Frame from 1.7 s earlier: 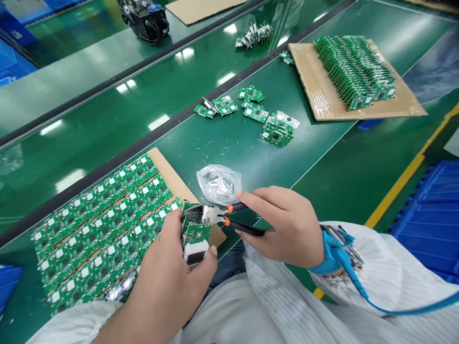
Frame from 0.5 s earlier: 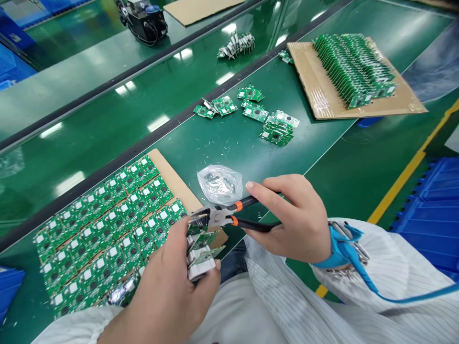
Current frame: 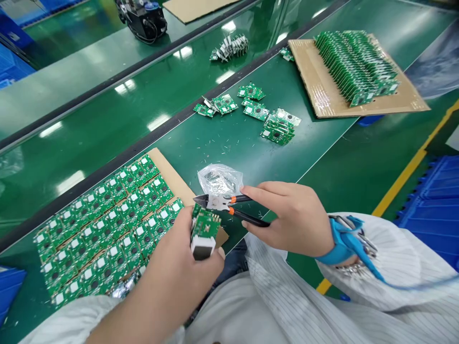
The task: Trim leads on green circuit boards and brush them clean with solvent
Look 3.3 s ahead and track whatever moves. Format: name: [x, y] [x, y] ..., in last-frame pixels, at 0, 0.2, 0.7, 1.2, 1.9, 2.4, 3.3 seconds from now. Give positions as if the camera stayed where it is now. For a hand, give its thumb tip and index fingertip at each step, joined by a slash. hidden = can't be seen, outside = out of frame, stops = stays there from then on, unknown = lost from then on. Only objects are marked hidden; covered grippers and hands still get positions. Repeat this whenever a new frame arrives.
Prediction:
black and orange cutting pliers: [229, 204] [235, 190] [237, 158] [240, 170] stops
small stack of green circuit boards: [204, 232] [202, 214] [163, 299] outside outside outside outside
green circuit board with white display: hidden hidden hidden hidden [172, 284] [177, 261] [147, 286]
left hand: [218, 238]/[212, 221] [221, 230]/[213, 221] [183, 320]/[177, 306] outside outside/[152, 328] outside/[163, 338] outside/[164, 334]
right hand: [246, 211]/[239, 193] [253, 205]/[246, 183] [236, 164]/[234, 142] outside [156, 284]/[165, 255] [180, 260]/[180, 239] outside/[140, 325]

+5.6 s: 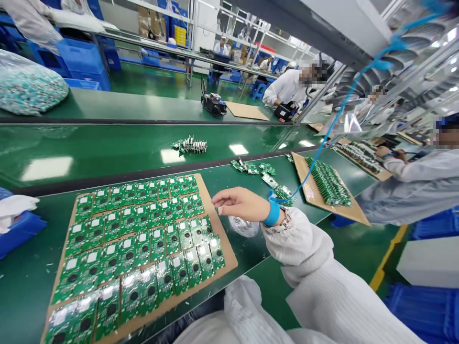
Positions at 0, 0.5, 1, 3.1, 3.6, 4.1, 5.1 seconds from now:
nested row of green circuit boards: [190, 146] [190, 146] [190, 146] [138, 146] [130, 150] [122, 153] [186, 143]
right hand: [221, 211]/[214, 204] [214, 168]/[209, 163] [194, 156]/[182, 136] [148, 165]/[132, 142] [148, 156]/[147, 151] [164, 154]/[163, 150] [188, 150]/[187, 146]

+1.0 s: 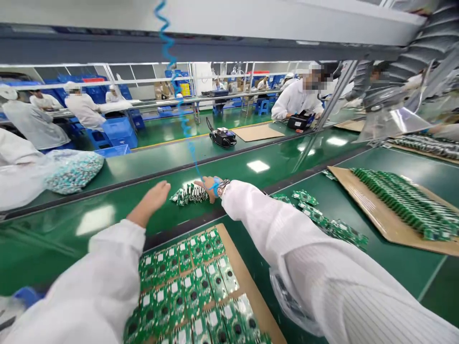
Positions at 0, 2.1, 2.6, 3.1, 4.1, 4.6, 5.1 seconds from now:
nested row of green circuit boards: [191, 195] [151, 211] [145, 215] [138, 220] [199, 196] [197, 199] [182, 204]
left hand: [171, 188]/[168, 184] [153, 208]/[150, 202] [147, 214]/[143, 206] [137, 221]/[134, 213] [197, 203]/[195, 194] [192, 191]/[189, 184] [177, 188]/[175, 188]
right hand: [211, 200]/[195, 182] [165, 222]/[149, 199] [164, 212]/[163, 206] [179, 207]/[179, 202] [203, 197]/[202, 191] [208, 208]/[196, 190] [194, 218]/[181, 189]

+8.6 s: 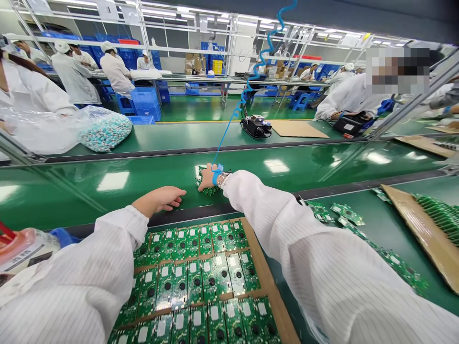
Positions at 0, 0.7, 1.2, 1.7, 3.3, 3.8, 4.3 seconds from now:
nested row of green circuit boards: [208, 182] [199, 182] [202, 183] [206, 181] [275, 223] [275, 224] [277, 219]
left hand: [186, 190]/[184, 195] [185, 188]/[185, 191] [196, 174]/[196, 177] [202, 169]/[202, 173] [239, 204]/[233, 199] unknown

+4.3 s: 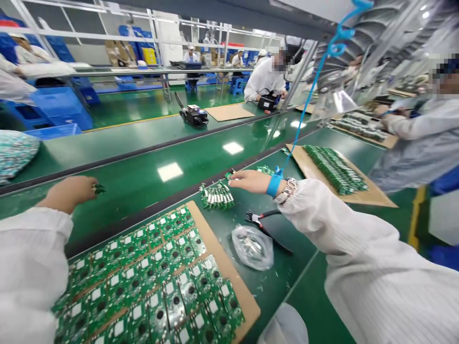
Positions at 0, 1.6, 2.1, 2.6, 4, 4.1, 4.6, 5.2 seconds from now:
right hand: [227, 183]/[230, 181] [276, 260]/[263, 247] [266, 290]/[258, 270] unknown

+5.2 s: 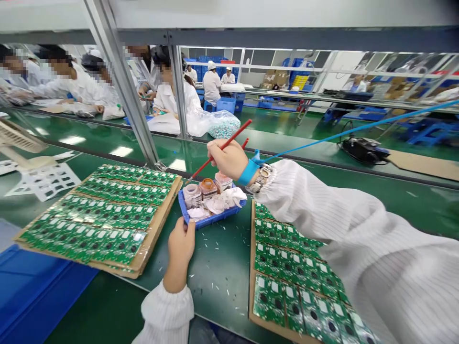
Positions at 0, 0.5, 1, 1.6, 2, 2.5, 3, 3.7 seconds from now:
long red-handled brush: [221, 149] [220, 164] [386, 193] outside outside outside outside outside
left hand: [195, 218]/[193, 221] [196, 220]/[193, 222] [189, 218]/[182, 213] [260, 306]/[263, 277] [262, 303]/[262, 274] [260, 310]/[259, 276] [260, 307]/[260, 281] [260, 303]/[261, 280]
right hand: [210, 143]/[212, 160] [209, 158]/[212, 172] [366, 170]/[343, 191] outside outside outside outside outside

